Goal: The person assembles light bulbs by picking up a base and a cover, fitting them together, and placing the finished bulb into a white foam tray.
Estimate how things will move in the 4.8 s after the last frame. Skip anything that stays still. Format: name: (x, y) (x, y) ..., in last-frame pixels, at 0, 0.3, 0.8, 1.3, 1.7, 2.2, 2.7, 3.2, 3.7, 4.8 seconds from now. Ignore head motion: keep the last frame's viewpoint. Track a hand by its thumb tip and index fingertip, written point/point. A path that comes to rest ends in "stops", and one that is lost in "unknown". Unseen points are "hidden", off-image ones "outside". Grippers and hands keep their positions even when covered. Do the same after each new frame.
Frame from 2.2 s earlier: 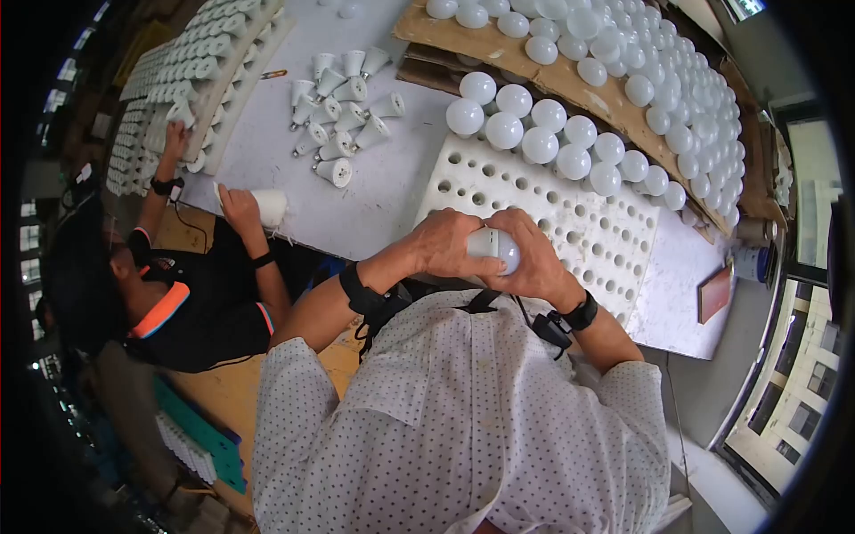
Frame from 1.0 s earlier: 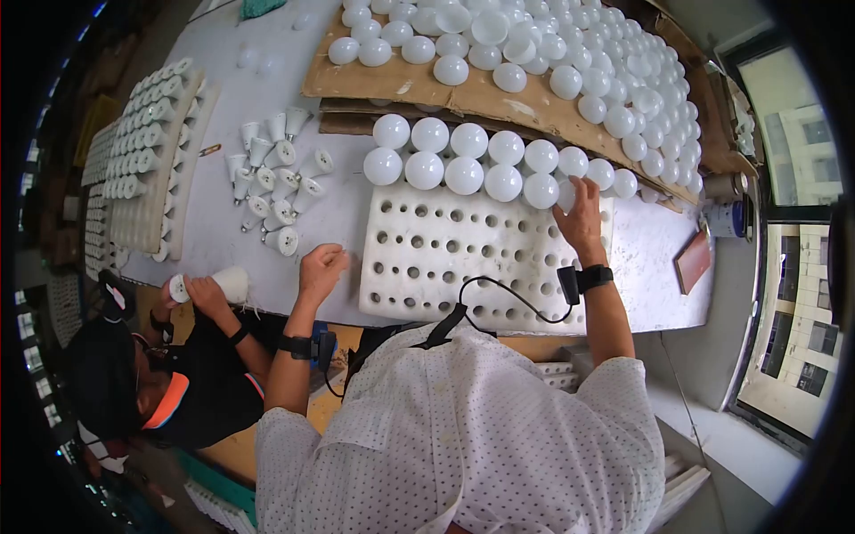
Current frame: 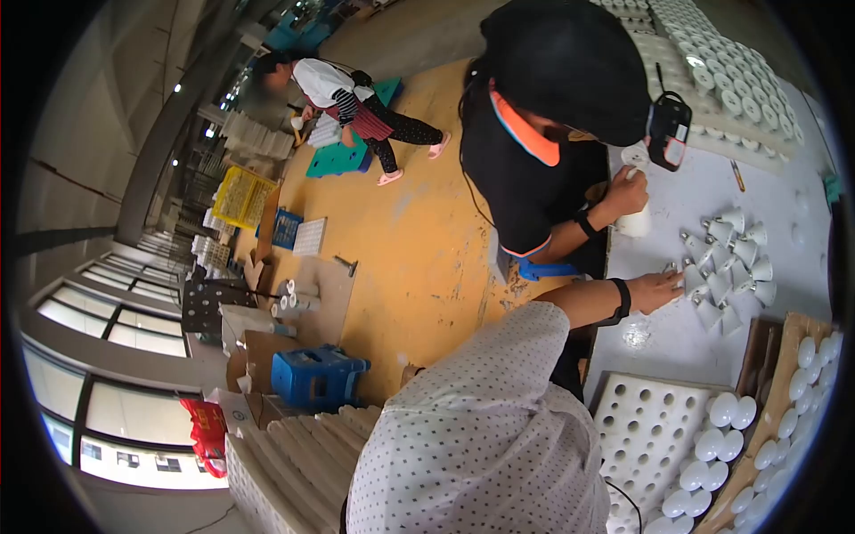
white bulb base: (675, 283) (661, 303) (664, 335) (621, 397) (624, 424) (619, 427) (625, 434) (625, 446) (623, 447) hidden
frosted bulb cover: hidden hidden hidden (642, 442) (634, 457) (629, 453) (624, 456) (623, 467) (620, 467) outside
left hand: (661, 298)/(673, 285) (655, 307)/(657, 301) (658, 358)/(667, 341) (605, 417)/(622, 407) (603, 443)/(624, 429) (597, 440)/(619, 424) (605, 459)/(619, 426) (609, 466)/(615, 431) (614, 470)/(601, 438) (629, 434)/(636, 428)
right hand: (691, 453)/(721, 449) (679, 440)/(713, 430) (670, 433)/(707, 416) (613, 445)/(660, 416) (602, 459)/(654, 434) (596, 450)/(647, 425) (607, 445)/(646, 434) (607, 456)/(643, 448) (604, 455)/(635, 449) outside

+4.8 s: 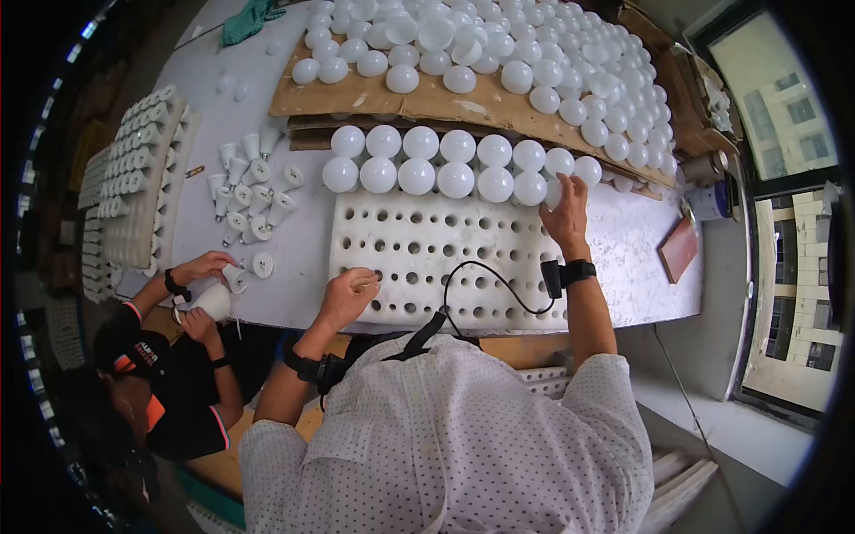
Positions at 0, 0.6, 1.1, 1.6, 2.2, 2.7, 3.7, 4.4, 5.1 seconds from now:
white bulb base: hidden (258, 265) (269, 273) (300, 292) (349, 305) (360, 314) (567, 231) hidden hidden
frosted bulb cover: hidden hidden (556, 214) (409, 263) (373, 295) (369, 310) (588, 237) hidden hidden
left hand: (374, 284)/(371, 275) (259, 300)/(250, 283) (263, 278)/(261, 258) (317, 311)/(322, 283) (361, 331)/(367, 304) (366, 338)/(364, 312) (371, 296)/(368, 284) (309, 285)/(302, 277) (296, 244)/(293, 237)
right hand: (545, 202)/(561, 174) (584, 129)/(599, 112) (574, 217)/(565, 190) (419, 286)/(418, 227) (385, 327)/(367, 268) (381, 338)/(356, 284) (573, 239)/(599, 219) (579, 126)/(582, 120) (583, 114)/(583, 104)

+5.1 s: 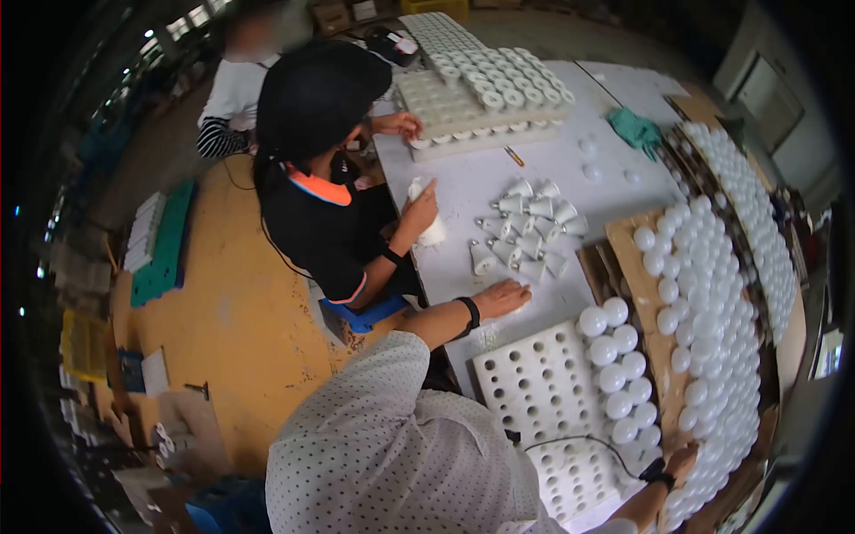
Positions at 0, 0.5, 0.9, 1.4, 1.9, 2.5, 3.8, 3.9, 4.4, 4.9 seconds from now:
white bulb base: (521, 288) (513, 312) (509, 345) (512, 386) (500, 390) (503, 397) hidden hidden hidden hidden
frosted bulb cover: (679, 445) (564, 445) (566, 445) (538, 409) (515, 407) (512, 415) (548, 340) stops
white bulb base: hidden hidden (491, 261) (491, 261) (491, 261) (491, 261) (485, 282) (509, 299) (524, 372) (507, 380)
frosted bulb cover: hidden hidden hidden hidden hidden hidden (679, 354) (638, 371) (547, 396) (522, 395)
left hand: (516, 300)/(520, 295) (512, 327)/(510, 306) (509, 359)/(517, 349) (499, 406)/(512, 393) (484, 408)/(496, 391) (496, 419)/(497, 399) (481, 299)/(483, 282) (500, 318)/(510, 309) (515, 391)/(522, 380) (499, 397)/(503, 383)
right hand: (686, 447)/(692, 442) (572, 453)/(581, 439) (552, 447)/(583, 436) (515, 421)/(554, 385) (489, 419)/(526, 380) (493, 412)/(519, 391) (671, 347)/(690, 340) (632, 371)/(656, 349) (524, 409)/(559, 370) (495, 410)/(529, 366)

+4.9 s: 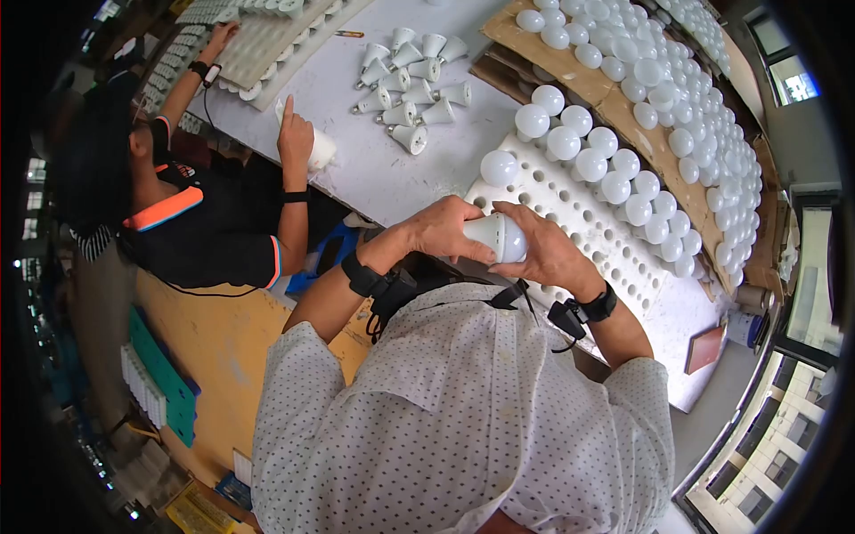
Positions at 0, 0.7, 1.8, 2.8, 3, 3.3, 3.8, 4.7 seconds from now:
frosted bulb cover: (513, 239) (519, 246) (534, 191) stops
white bulb base: (409, 138) (409, 138) (430, 154) (489, 211) (480, 221) (479, 232) (500, 245) hidden
frosted bulb cover: hidden hidden (643, 117) (530, 221) (518, 227) (510, 237) (523, 264) (566, 212)
left hand: (491, 258)/(485, 240) (504, 253)/(498, 247) (415, 178)/(417, 150) (490, 242)/(493, 220) (486, 250)/(485, 227) (484, 260)/(481, 234) (507, 278)/(504, 244) (397, 157)/(399, 144)
right hand: (497, 274)/(498, 206) (494, 258)/(506, 224) (633, 110)/(652, 103) (511, 254)/(519, 190) (501, 262)/(507, 198) (491, 270)/(495, 203) (499, 272)/(505, 241) (655, 150)/(669, 135)

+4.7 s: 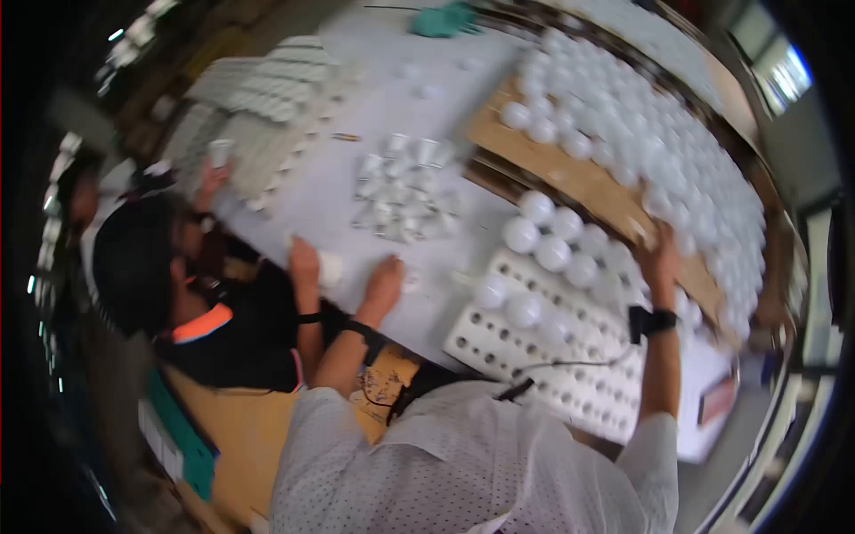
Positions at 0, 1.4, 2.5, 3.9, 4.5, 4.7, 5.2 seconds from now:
white bulb base: (406, 280) (436, 403) (434, 413) (536, 407) hidden hidden hidden
frosted bulb cover: (660, 214) (514, 333) (491, 362) (520, 386) (581, 340) stops
white bulb base: hidden hidden hidden (409, 286) (380, 252) (377, 249) (404, 275)
left hand: (397, 273)/(399, 260) (459, 374)/(467, 345) (457, 397)/(459, 361) (518, 393)/(507, 378) (363, 256)/(365, 232) (356, 256)/(365, 233) (391, 288)/(389, 265)
right hand: (644, 240)/(658, 222) (493, 383)/(506, 324) (467, 389)/(467, 344) (510, 399)/(523, 375) (599, 328)/(609, 303) (671, 259)/(685, 245) (678, 250)/(699, 239)

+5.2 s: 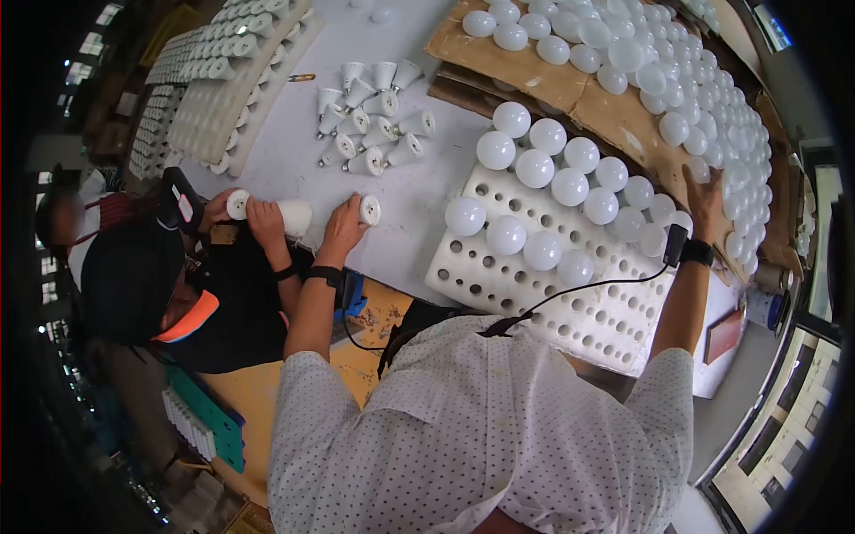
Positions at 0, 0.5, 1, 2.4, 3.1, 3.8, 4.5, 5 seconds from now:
white bulb base: (367, 210) (436, 335) (415, 385) (531, 384) hidden hidden hidden hidden
frosted bulb cover: (699, 171) (547, 288) (494, 312) (535, 333) (604, 285) stops
white bulb base: hidden hidden hidden (379, 213) (370, 191) (384, 208) (396, 314) (398, 335)
frosted bulb cover: hidden hidden hidden hidden hidden (692, 143) (472, 293) (448, 310)
left hand: (365, 224)/(359, 200) (447, 291)/(466, 264) (461, 334)/(470, 306) (505, 326)/(500, 306) (372, 204)/(369, 189) (380, 212)/(379, 198) (421, 319)/(428, 281) (418, 339)/(419, 301)
right hand: (681, 170)/(704, 160) (532, 309)/(553, 249) (481, 340)/(481, 281) (518, 344)/(538, 319) (678, 167)/(692, 147) (691, 144)/(711, 137) (457, 330)/(455, 259) (439, 342)/(425, 280)

